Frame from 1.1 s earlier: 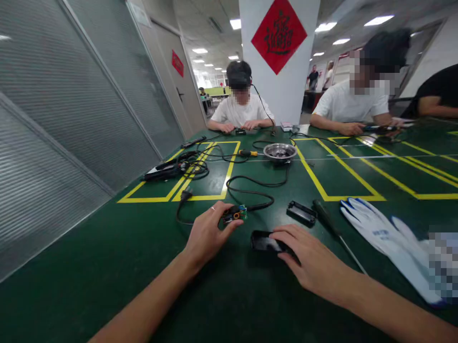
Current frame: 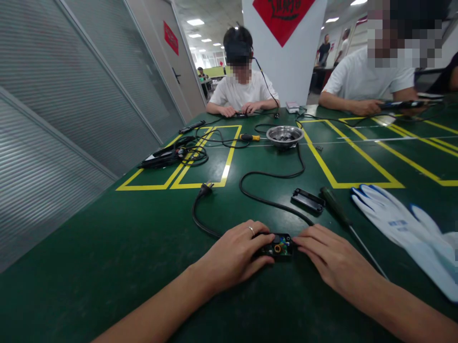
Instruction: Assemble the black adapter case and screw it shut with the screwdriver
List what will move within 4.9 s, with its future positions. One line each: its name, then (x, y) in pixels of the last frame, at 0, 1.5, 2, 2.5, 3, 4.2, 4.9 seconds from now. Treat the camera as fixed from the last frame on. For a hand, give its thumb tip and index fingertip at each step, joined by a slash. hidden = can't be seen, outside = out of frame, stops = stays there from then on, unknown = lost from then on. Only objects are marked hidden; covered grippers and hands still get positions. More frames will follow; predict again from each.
adapter circuit board with black power cords: (278, 247) (260, 248) (267, 241) (265, 245) (265, 245) (267, 240) (269, 242)
black adapter case bottom half: (282, 255) (265, 258) (271, 250) (269, 255) (271, 256) (275, 247) (276, 248)
black adapter case top cover: (308, 201) (280, 240) (271, 237) (269, 242) (272, 243) (274, 236) (275, 239)
green-handled screwdriver: (347, 225) (347, 225) (347, 225) (343, 213) (365, 205) (401, 200) (393, 227)
small black screw: hidden (318, 194) (318, 194) (318, 194) (318, 194) (303, 201) (281, 232)
left hand: (272, 261)/(278, 240) (286, 254)/(282, 224) (269, 255)/(281, 227) (282, 270)/(278, 215) (279, 264)/(277, 219) (274, 257)/(282, 234) (275, 257)/(282, 235)
right hand: (305, 250)/(291, 242) (295, 266)/(291, 232) (323, 233)/(317, 217) (335, 212)/(332, 196) (346, 200)/(350, 203) (402, 193)/(418, 189) (401, 223)/(416, 211)

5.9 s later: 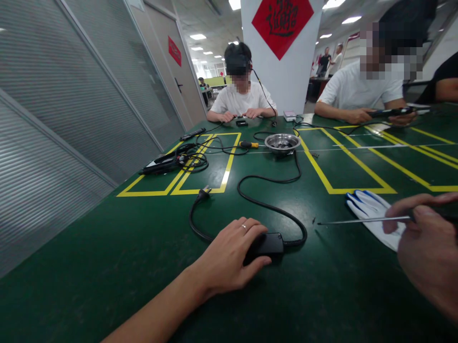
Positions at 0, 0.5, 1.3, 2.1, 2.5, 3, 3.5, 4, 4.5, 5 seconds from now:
black adapter case bottom half: (272, 253) (274, 249) (268, 251) (270, 249) (271, 250) (272, 249) (282, 250) stops
black adapter case top cover: (269, 242) (271, 238) (268, 239) (269, 238) (270, 240) (271, 239) (281, 238) stops
green-handled screwdriver: (411, 218) (407, 215) (350, 241) (347, 237) (356, 232) (361, 233) (367, 230) (373, 226) (341, 203) (319, 187)
small black screw: (314, 221) (307, 218) (257, 244) (260, 242) hidden hidden hidden hidden hidden hidden
left hand: (269, 262)/(271, 235) (264, 257)/(266, 235) (246, 235)/(265, 235) (256, 244)/(260, 245) (257, 252)/(257, 250) (255, 243)/(257, 241) (273, 258)/(290, 241) stops
right hand: (414, 203)/(429, 201) (408, 207)/(428, 201) (353, 242)/(360, 228) (350, 238)/(355, 226) (361, 230)/(368, 221) (364, 231)/(373, 219) unknown

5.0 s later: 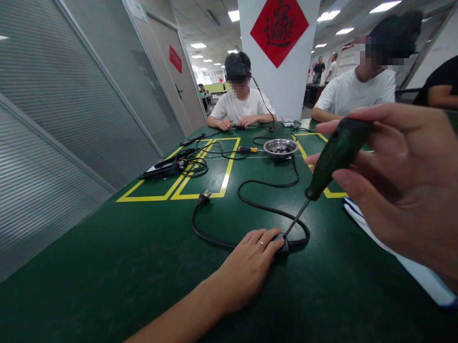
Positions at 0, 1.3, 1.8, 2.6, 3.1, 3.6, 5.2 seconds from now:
black adapter case top cover: (282, 242) (283, 242) (282, 241) (282, 243) (281, 244) (270, 242) hidden
green-handled screwdriver: (313, 191) (314, 198) (315, 197) (318, 192) (318, 193) (303, 207) hidden
left hand: (272, 258)/(288, 243) (272, 259)/(288, 243) (272, 259)/(289, 243) (273, 259)/(289, 240) (274, 260)/(289, 239) (265, 262)/(266, 239) unknown
right hand: (339, 175)/(353, 109) (330, 185)/(340, 123) (330, 189)/(351, 120) (334, 185)/(349, 111) (346, 179)/(370, 105) unknown

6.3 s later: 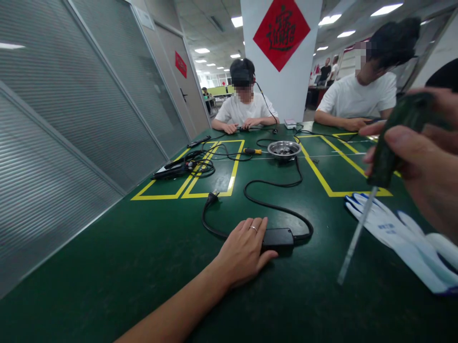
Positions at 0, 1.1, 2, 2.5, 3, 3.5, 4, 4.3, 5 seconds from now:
adapter circuit board with black power cords: (276, 239) (241, 221) (240, 221) (246, 222) (242, 225) (231, 204) (232, 205) (240, 211) (277, 242)
black adapter case bottom half: (279, 248) (247, 228) (245, 228) (249, 228) (244, 232) (241, 226) (239, 226) (270, 232) (279, 249)
black adapter case top cover: (278, 236) (247, 218) (243, 218) (259, 216) (301, 214) (287, 207) (292, 209) stops
left hand: (279, 254)/(272, 221) (250, 228)/(251, 217) (243, 230)/(245, 215) (257, 227)/(258, 210) (248, 233)/(246, 214) (240, 207)/(235, 199) (239, 207)/(235, 199) (249, 216)/(244, 206) (273, 262)/(277, 227)

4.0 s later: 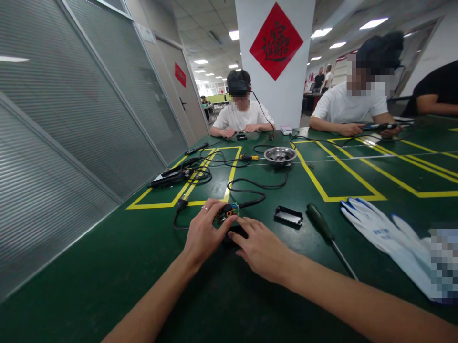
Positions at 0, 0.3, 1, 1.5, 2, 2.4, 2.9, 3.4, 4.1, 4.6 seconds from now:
adapter circuit board with black power cords: (228, 213) (236, 219) (273, 251) (268, 251) (268, 254) (266, 253) (267, 250) (263, 247) stops
black adapter case bottom half: (235, 234) (266, 241) (275, 258) (271, 260) (273, 261) (271, 259) (273, 255) (267, 256) stops
black adapter case top cover: (288, 217) (288, 217) (288, 217) (288, 217) (288, 216) (297, 215) (298, 217) (297, 213) (267, 242) (267, 244)
green-handled screwdriver: (328, 237) (328, 237) (328, 237) (328, 237) (328, 237) (328, 237) (328, 237) (328, 237) (328, 237) (331, 225)
left hand: (235, 215)/(231, 207) (244, 225)/(239, 215) (269, 272)/(273, 235) (261, 264)/(271, 243) (271, 263)/(284, 245) (267, 264)/(280, 240) (272, 261)/(279, 233) (268, 242)/(268, 224) (263, 255)/(273, 232) (275, 264)/(270, 221)
right hand: (241, 250)/(231, 235) (273, 254)/(262, 247) (310, 253)/(288, 241) (300, 252)/(281, 243) (307, 230)/(292, 216) (306, 227)/(300, 220) (305, 228)/(301, 219) (307, 229)/(304, 211) (313, 240)/(306, 229) (320, 224)/(317, 214)

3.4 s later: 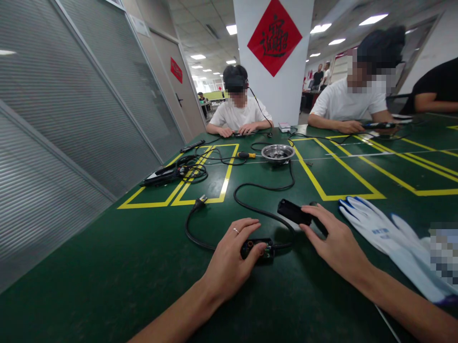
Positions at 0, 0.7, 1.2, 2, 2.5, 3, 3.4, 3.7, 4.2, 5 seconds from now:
black adapter case top cover: (294, 212) (262, 243) (262, 246) stops
green-handled screwdriver: (321, 224) (321, 224) (328, 225) (361, 211) (343, 215) (352, 227) (353, 229) (353, 232) (356, 237) (357, 241)
left hand: (263, 244)/(263, 224) (258, 258)/(269, 233) (271, 266)/(266, 221) (260, 262)/(270, 243) (260, 261)/(270, 243) (261, 261)/(270, 243) (261, 262)/(272, 243) (262, 261)/(273, 242) (264, 261)/(274, 236) (263, 260)/(272, 242)
right hand: (305, 229)/(301, 211) (310, 241)/(303, 230) (318, 225)/(314, 213) (363, 204)/(377, 202) (347, 217)/(360, 208) (367, 223)/(377, 216) (367, 225)/(378, 218) (364, 231)/(375, 221) (370, 238)/(384, 227) (370, 244)/(386, 234)

